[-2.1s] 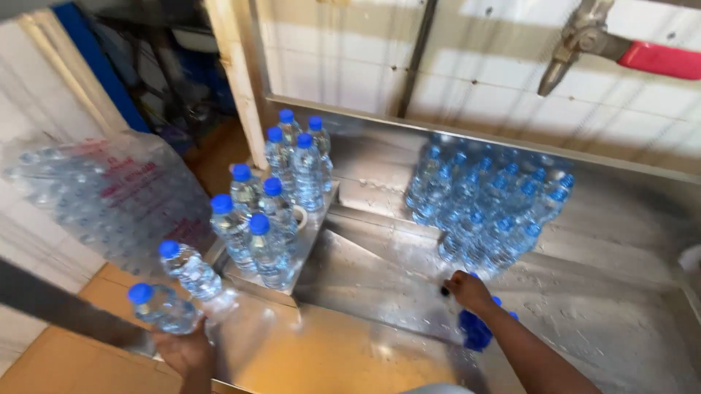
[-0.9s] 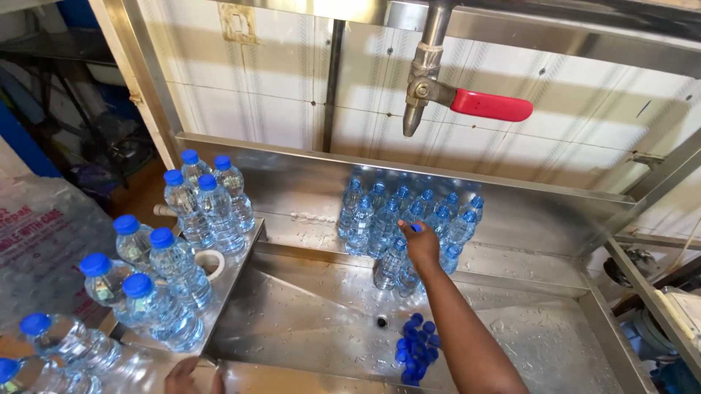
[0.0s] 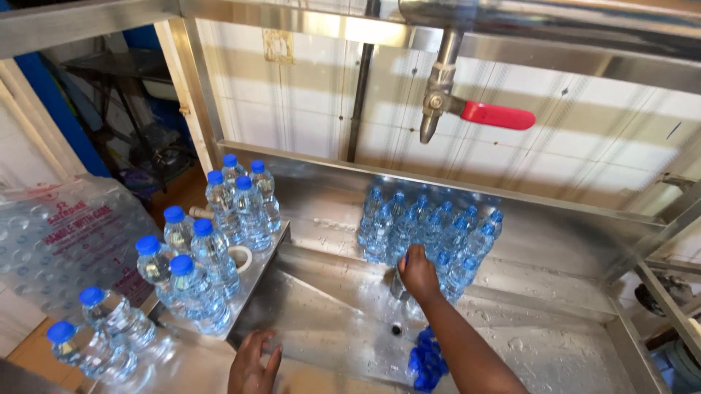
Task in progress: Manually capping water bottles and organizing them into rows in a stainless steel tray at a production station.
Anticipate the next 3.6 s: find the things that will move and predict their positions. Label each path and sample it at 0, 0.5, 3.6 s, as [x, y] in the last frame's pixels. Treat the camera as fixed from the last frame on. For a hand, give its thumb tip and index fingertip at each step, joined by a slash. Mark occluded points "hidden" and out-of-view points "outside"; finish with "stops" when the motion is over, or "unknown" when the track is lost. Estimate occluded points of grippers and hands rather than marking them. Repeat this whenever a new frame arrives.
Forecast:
clear water bottle: [401, 281] [309, 337] hidden
clear water bottle: hidden [432, 278] [422, 294]
left hand: [279, 345]/[273, 333] [256, 328]/[275, 335] [262, 347]/[250, 331]
right hand: [403, 257]/[407, 255] [359, 300]/[344, 296] [421, 262]/[426, 260]

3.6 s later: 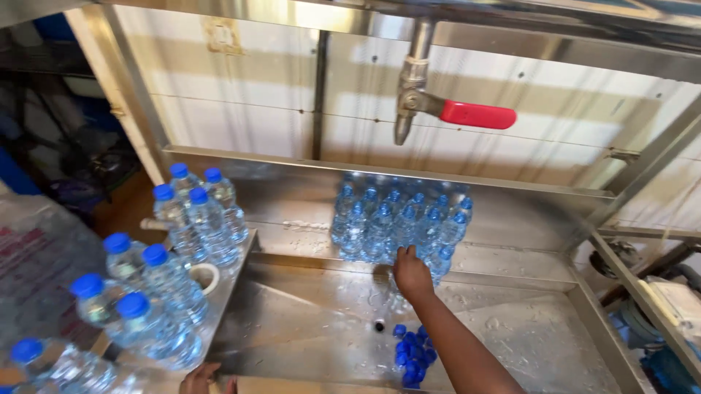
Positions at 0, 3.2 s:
clear water bottle: [401, 291] outside
clear water bottle: [353, 232] [349, 247]
right hand: [398, 260]/[402, 257] [343, 229]/[347, 222]

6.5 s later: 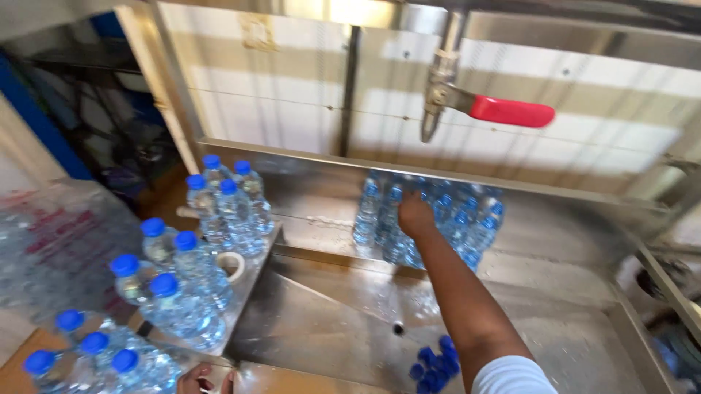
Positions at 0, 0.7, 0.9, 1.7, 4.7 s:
clear water bottle: [403, 232] [282, 375] [245, 384] outside outside
blue bottle cap: hidden hidden [286, 344] hidden [95, 368]
left hand: [232, 369]/[213, 365] [230, 375]/[234, 388] [190, 385]/outside outside [243, 368]/[266, 380]
right hand: [397, 202]/[402, 187] [313, 328]/[306, 349] [271, 359]/[272, 348] [211, 351]/[237, 372] [349, 333]/[344, 340]

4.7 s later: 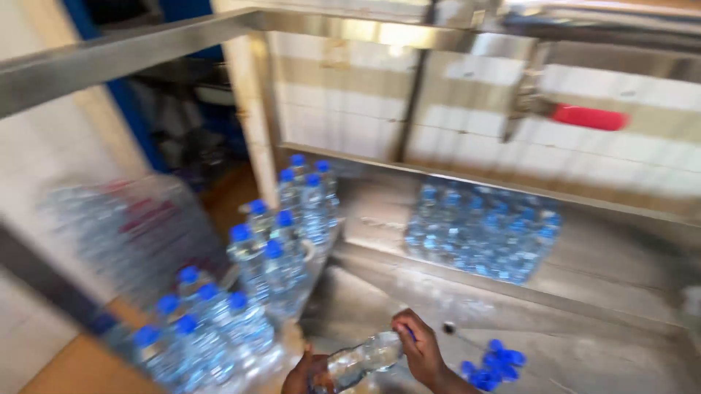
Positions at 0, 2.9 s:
left hand: [301, 344]/[319, 359] [338, 352]/[336, 349]
right hand: [402, 319]/[397, 326] [495, 289]/[502, 294]

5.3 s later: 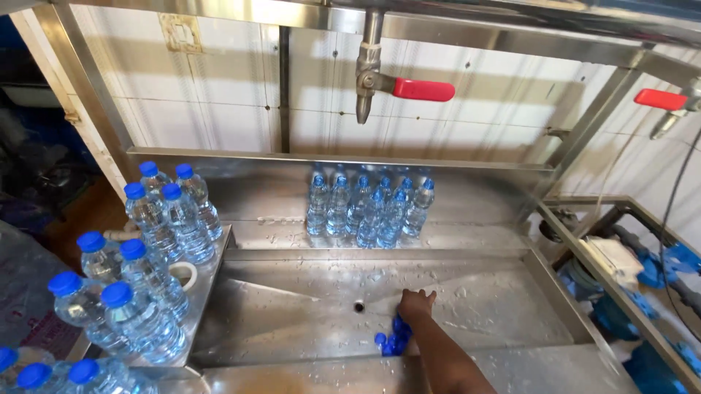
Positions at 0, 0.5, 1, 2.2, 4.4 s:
clear water bottle: [391, 221] [397, 214] [401, 224] outside [175, 387]
clear water bottle: [317, 206] [317, 206] [317, 206] [317, 206] [328, 220]
blue bottle cap: hidden hidden [406, 215] [272, 370] [145, 370]
right hand: [403, 298]/[407, 293] [404, 181]/[400, 184] [399, 213]/[403, 214] [279, 361]/[283, 358] [323, 193]/[322, 185]

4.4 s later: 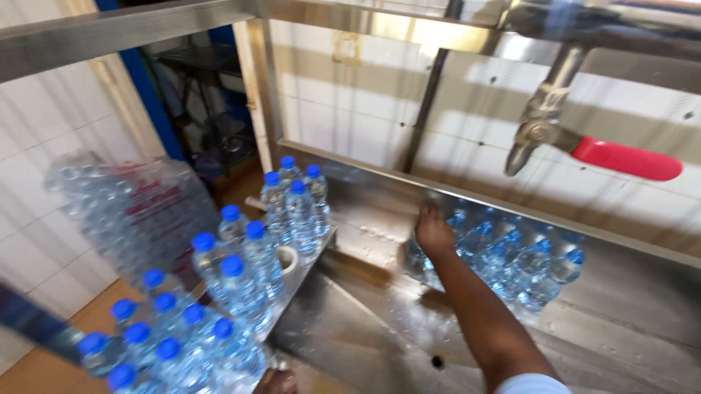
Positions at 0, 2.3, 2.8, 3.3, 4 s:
clear water bottle: [419, 247] hidden hidden [225, 370] [225, 370]
clear water bottle: [493, 266] [493, 266] [486, 274] [441, 310] outside
right hand: [423, 219]/[425, 211] outside/[507, 392] [496, 252]/[506, 246] [455, 288]/[459, 286] outside/[289, 390]

